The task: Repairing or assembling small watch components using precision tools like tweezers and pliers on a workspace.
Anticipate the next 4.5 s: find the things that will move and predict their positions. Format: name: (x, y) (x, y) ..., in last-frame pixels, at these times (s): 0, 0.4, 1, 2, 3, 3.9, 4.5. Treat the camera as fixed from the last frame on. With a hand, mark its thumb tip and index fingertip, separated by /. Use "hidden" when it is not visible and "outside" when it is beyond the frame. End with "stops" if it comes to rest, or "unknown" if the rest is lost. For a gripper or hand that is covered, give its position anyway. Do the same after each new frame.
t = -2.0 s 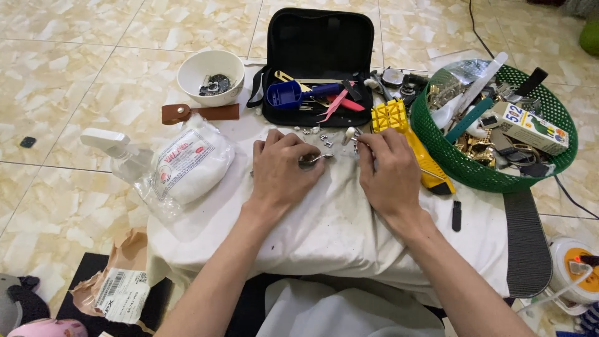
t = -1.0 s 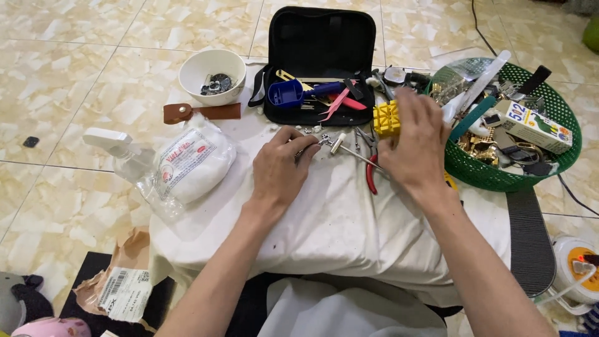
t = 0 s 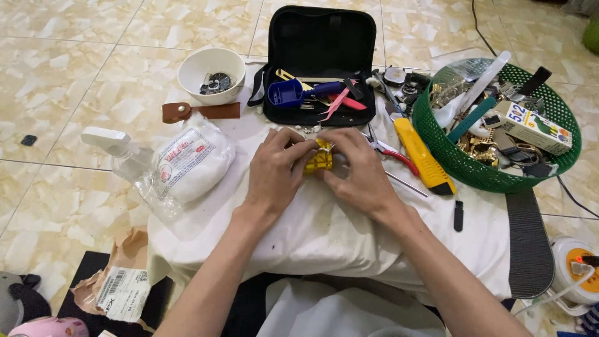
silver metal link watch band: (323, 145) (321, 149) (321, 152) (313, 155) (318, 155) (319, 154) (308, 156)
left hand: (314, 149)/(318, 145) (315, 152)/(317, 146) (314, 154)/(316, 146) (326, 174)/(318, 145) (328, 173)/(323, 151) (328, 172)/(317, 150) (275, 138)/(288, 126)
right hand: (320, 171)/(317, 134) (330, 154)/(327, 146) (334, 153)/(329, 149) (350, 157)/(341, 137) (337, 154)/(334, 151) stops

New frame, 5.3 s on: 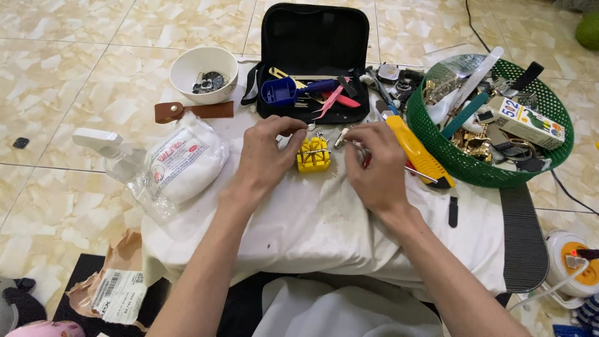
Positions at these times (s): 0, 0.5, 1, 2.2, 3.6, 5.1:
small watchmaker's hammer: (358, 145) (361, 149) (365, 132) (362, 137) stops
thin metal pin punch: hidden hidden (269, 144) (319, 115) (319, 119) (320, 129)
left hand: (301, 132)/(306, 127) (275, 129)/(289, 121) (250, 129)/(272, 115) (321, 130)/(323, 119) (320, 131)/(321, 122) (323, 144)/(323, 134)
right hand: (349, 144)/(344, 140) (366, 154)/(369, 149) (376, 140)/(374, 138) (372, 144)/(370, 141) stops

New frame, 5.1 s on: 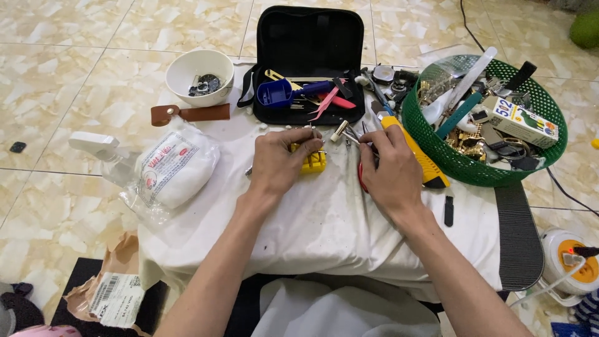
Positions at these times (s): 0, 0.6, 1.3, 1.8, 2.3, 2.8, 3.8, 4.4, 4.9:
small watchmaker's hammer: (354, 139) (354, 140) (353, 140) (353, 140) (352, 140) (356, 138) (356, 139) (348, 135) (339, 138)
right hand: (365, 147)/(363, 141) (365, 147)/(363, 141) (364, 148)/(362, 143) (365, 147)/(363, 144) (363, 148)/(362, 143) (362, 148)/(363, 143) (362, 148)/(363, 143) (356, 141)/(353, 139) (325, 159)/(327, 152)

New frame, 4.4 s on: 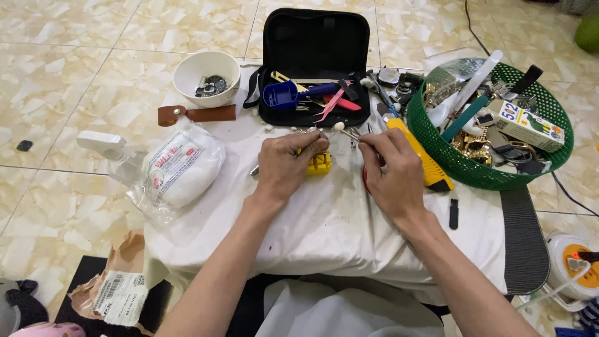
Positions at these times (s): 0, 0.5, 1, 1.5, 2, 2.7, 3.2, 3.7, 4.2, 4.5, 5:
small watchmaker's hammer: (354, 137) (344, 140) (349, 135) (341, 141) (345, 138) (339, 145) stops
right hand: (362, 143)/(359, 141) (330, 160)/(332, 154) (334, 157)/(332, 152) (336, 157)/(329, 150) (339, 155)/(331, 150) (336, 159)/(330, 154) stops

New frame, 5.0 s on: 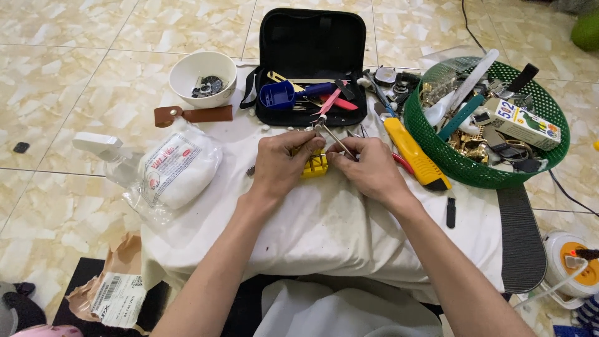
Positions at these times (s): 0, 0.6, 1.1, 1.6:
silver metal link watch band: (316, 156) (316, 155) (312, 145) (307, 145)
left hand: (321, 139)/(321, 133) (319, 139)/(321, 132) (315, 147)/(315, 136) (314, 151)/(316, 135)

